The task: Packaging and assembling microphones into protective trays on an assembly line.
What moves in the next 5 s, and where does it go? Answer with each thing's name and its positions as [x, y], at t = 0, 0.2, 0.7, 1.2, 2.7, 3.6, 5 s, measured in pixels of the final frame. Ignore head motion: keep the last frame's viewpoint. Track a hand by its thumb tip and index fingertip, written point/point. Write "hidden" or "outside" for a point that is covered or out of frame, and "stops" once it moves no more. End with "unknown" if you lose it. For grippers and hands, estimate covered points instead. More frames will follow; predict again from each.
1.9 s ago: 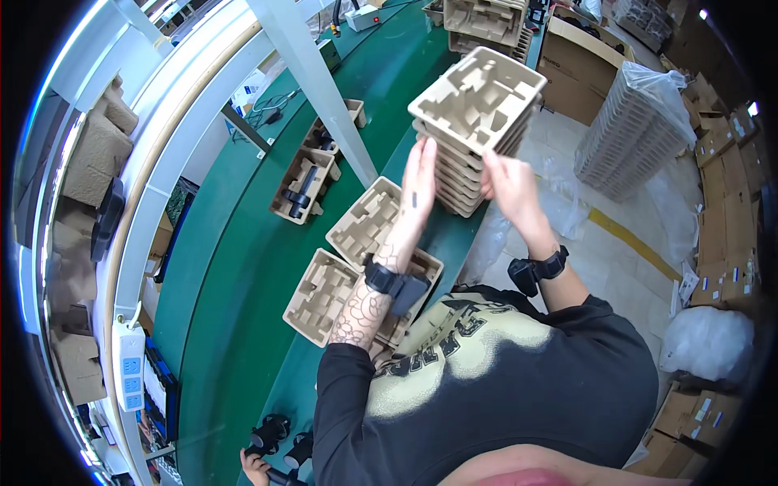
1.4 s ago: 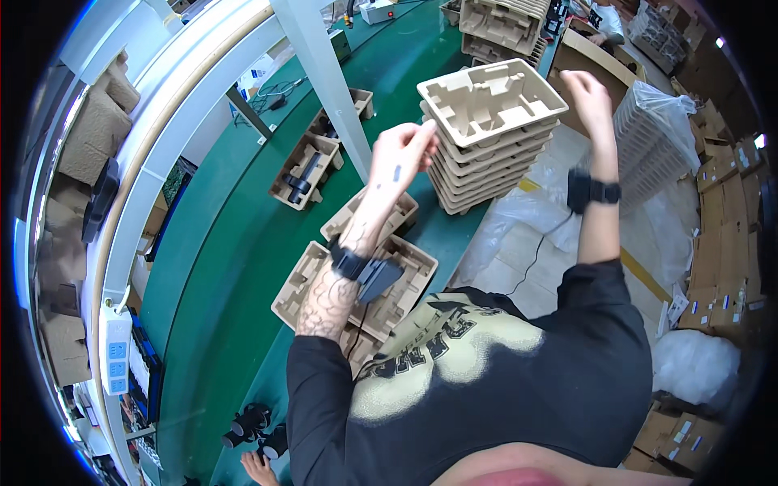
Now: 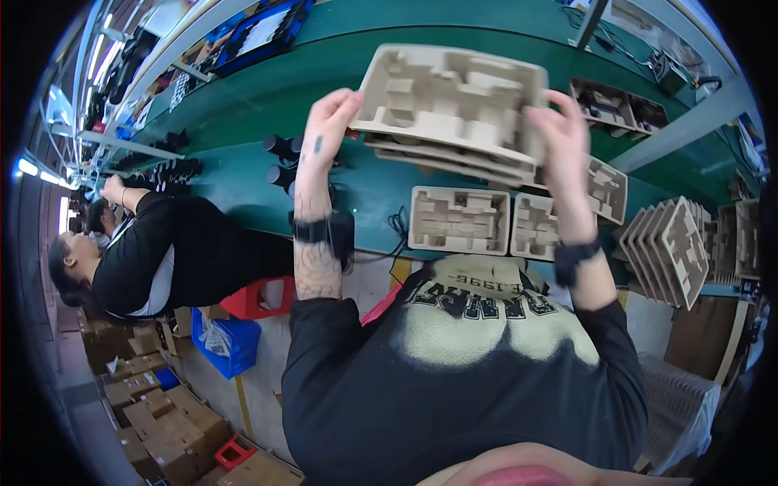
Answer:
beige molded pulp tray: [450, 103] [385, 128] [363, 126] [447, 62] [515, 61] stops
beige molded pulp tray: [447, 152] [386, 170] [367, 160] [366, 138] [373, 150] [366, 137] [380, 149]
beige molded pulp tray: [447, 169] [390, 181] [374, 171] hidden hidden hidden hidden
left hand: [355, 91]/[358, 108] [327, 131]/[327, 148] [321, 159]/[313, 163] [345, 158]/[337, 138] [333, 156]/[327, 153] [318, 146]/[312, 148] [329, 152]/[323, 151]
right hand: [532, 114]/[539, 94] [444, 114]/[451, 93] [416, 127]/[419, 108] [503, 103]/[514, 88] [407, 125]/[421, 125] [419, 132]/[417, 116] [431, 126]/[441, 122]

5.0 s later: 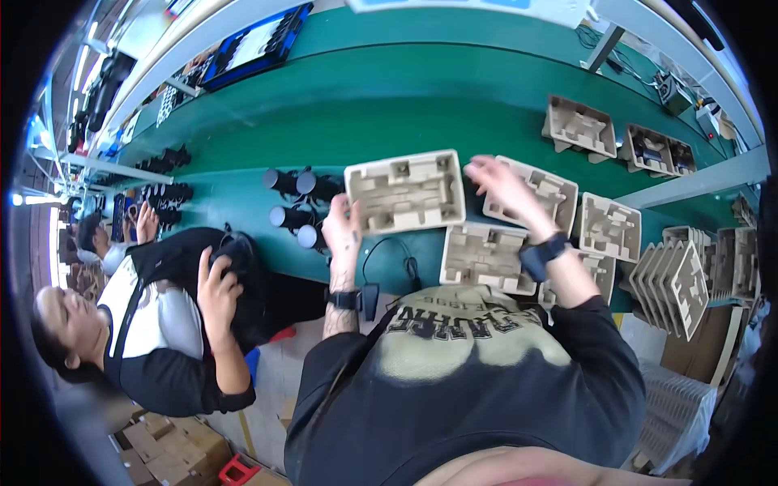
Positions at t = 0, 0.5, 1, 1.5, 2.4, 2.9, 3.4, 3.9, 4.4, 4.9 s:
beige molded pulp tray: [405, 192] [436, 138] [526, 100] [538, 113] stops
black microphone with ring mount: hidden hidden [220, 261] [220, 261] [531, 92] [533, 112] [566, 115] stops
black microphone with ring mount: hidden hidden [224, 284] [224, 284] [323, 237] [309, 236] [540, 136] [611, 127] [611, 130] [619, 132]
left hand: [352, 200]/[344, 197] [335, 228]/[320, 210] [257, 406]/[312, 422] [269, 419]/[283, 422] [320, 232]/[308, 216] [280, 258]/[274, 250] [520, 184]/[542, 197] [475, 232]/[484, 230] [461, 228]/[470, 228] [455, 227]/[464, 226]
right hand: [469, 174]/[475, 166] [493, 150]/[499, 125] [557, 117]/[564, 105] [361, 153]/[332, 135] [571, 91]/[569, 82] [522, 111]/[530, 98] [535, 178]/[542, 138] [613, 142]/[618, 130] [606, 112]/[617, 114] [605, 138]/[620, 141]

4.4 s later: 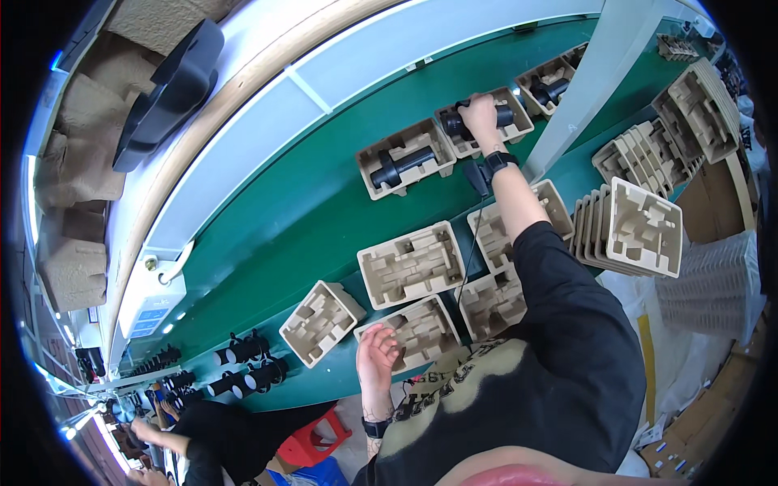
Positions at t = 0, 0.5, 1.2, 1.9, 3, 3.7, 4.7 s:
beige molded pulp tray: [320, 323] [320, 323] [316, 322] [287, 340] stops
beige molded pulp tray: [411, 265] [411, 265] [405, 266] [349, 287] stops
black microphone with ring mount: [265, 375] [265, 375] [265, 375] [265, 375] [313, 322] [292, 334] [301, 346]
left hand: [369, 334]/[379, 326] [365, 334]/[374, 326] [324, 331]/[318, 325] outside [208, 444]/[199, 440] [245, 391]/[242, 394] [239, 412]/[239, 411]
right hand: [461, 103]/[473, 95] [476, 131]/[494, 119] [410, 272]/[413, 258] [274, 394]/[267, 374] [340, 313]/[324, 315] [311, 326]/[293, 320] [315, 330]/[285, 333]

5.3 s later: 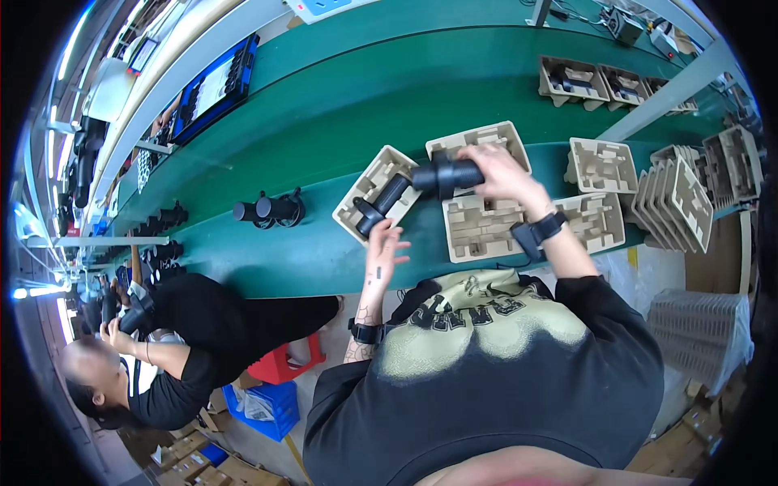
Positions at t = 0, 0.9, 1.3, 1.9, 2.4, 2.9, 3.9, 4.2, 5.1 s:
black microphone with ring mount: [452, 175] [475, 164] stops
black microphone with ring mount: [281, 209] [280, 215] [437, 277] [485, 236] stops
black microphone with ring mount: hidden hidden hidden [304, 250] [297, 251] [448, 214] [585, 233] [584, 231] [571, 233]
black microphone with ring mount: hidden hidden hidden [285, 207] [285, 207] [285, 207] [289, 202] [295, 204] [591, 162]
left hand: [397, 232]/[391, 218] [279, 202]/[260, 195] [400, 234]/[418, 225] [461, 252]/[470, 236] [294, 243]/[278, 248] [461, 241]/[463, 233] [294, 189]/[261, 194] [287, 194]/[273, 187] [423, 195]/[419, 181]
right hand: [475, 187]/[463, 158] [476, 194]/[467, 172] [435, 269]/[410, 221] [506, 241]/[492, 219] [510, 225]/[500, 214] [471, 250]/[479, 193] [566, 232]/[565, 215] [568, 225]/[564, 209] [586, 171]/[591, 137]

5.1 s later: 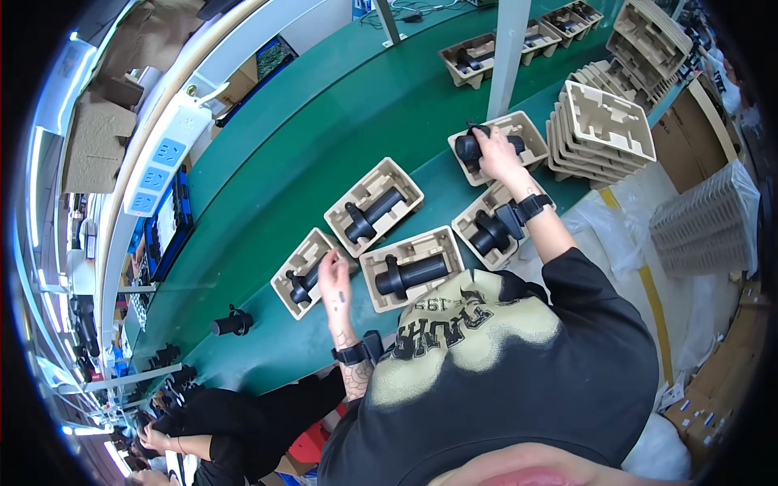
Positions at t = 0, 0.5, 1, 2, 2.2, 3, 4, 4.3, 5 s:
beige molded pulp tray: [311, 272] [307, 271] [314, 264] [317, 158] [328, 140] stops
beige molded pulp tray: [373, 207] [373, 207] [377, 205] [381, 114] [383, 92] stops
beige molded pulp tray: [498, 147] [498, 146] [455, 153] [451, 76] [446, 64] stops
beige molded pulp tray: [412, 267] [412, 267] [412, 267] [412, 267] [412, 267] [382, 265] [225, 232] [227, 233] [237, 213]
beige molded pulp tray: [496, 227] [496, 227] [496, 227] [496, 227] [496, 227] [439, 194] [269, 200] [257, 186] [279, 175]
black microphone with ring mount: [372, 215] [372, 215] [375, 213] [380, 120] [380, 97] stops
black microphone with ring mount: [308, 279] [301, 283] [312, 273] [319, 165] [325, 146] stops
black microphone with ring mount: [411, 275] [411, 275] [411, 275] [411, 275] [411, 275] [383, 273] [227, 237] [228, 240] [236, 217]
black microphone with ring mount: [495, 231] [495, 231] [495, 231] [495, 231] [495, 231] [444, 199] [278, 200] [264, 188] [278, 181]
black microphone with ring mount: [489, 147] [496, 151] [456, 160] [449, 81] [444, 69] stops
left hand: [341, 261]/[335, 250] [323, 234]/[321, 241] [343, 224]/[337, 236] [362, 136]/[347, 128] [350, 142]/[345, 131] [421, 272]/[418, 256] [333, 354]/[337, 347] [326, 356]/[331, 351] [318, 346]/[319, 338]
right hand: [487, 158]/[476, 124] [463, 165]/[468, 151] [415, 169]/[424, 167] [421, 100]/[427, 96] [424, 125]/[423, 111] [423, 243]/[422, 205] [242, 215]/[252, 205] [240, 210]/[247, 198] [358, 264]/[351, 255]

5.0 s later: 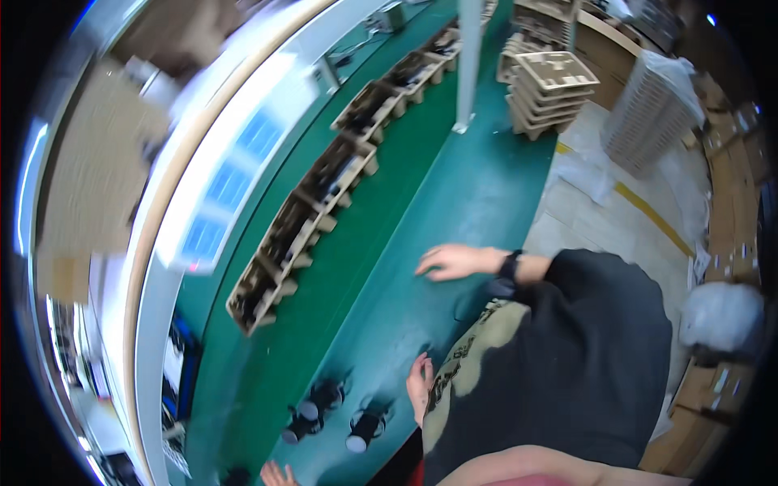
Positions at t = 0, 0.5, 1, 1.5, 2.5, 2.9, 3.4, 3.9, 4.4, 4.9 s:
stack of beige pulp trays: [551, 89] [557, 95] [489, 178] [441, 256] [434, 240] [427, 246] [429, 246] [428, 244] [429, 246] [431, 252]
left hand: [415, 384]/[410, 377] [529, 103]/[527, 111] [460, 221]/[461, 243] [422, 338]/[433, 355] [372, 396]/[372, 397] [361, 391]/[359, 395] [364, 392]/[360, 396] [362, 390]/[361, 396] [364, 392]/[362, 395] [365, 391]/[368, 399]
right hand: [433, 270]/[421, 267] [587, 91]/[583, 89] [545, 162]/[528, 136] [504, 201]/[474, 174] [454, 178]/[440, 168] [448, 201]/[443, 193] [456, 204]/[453, 197] stops

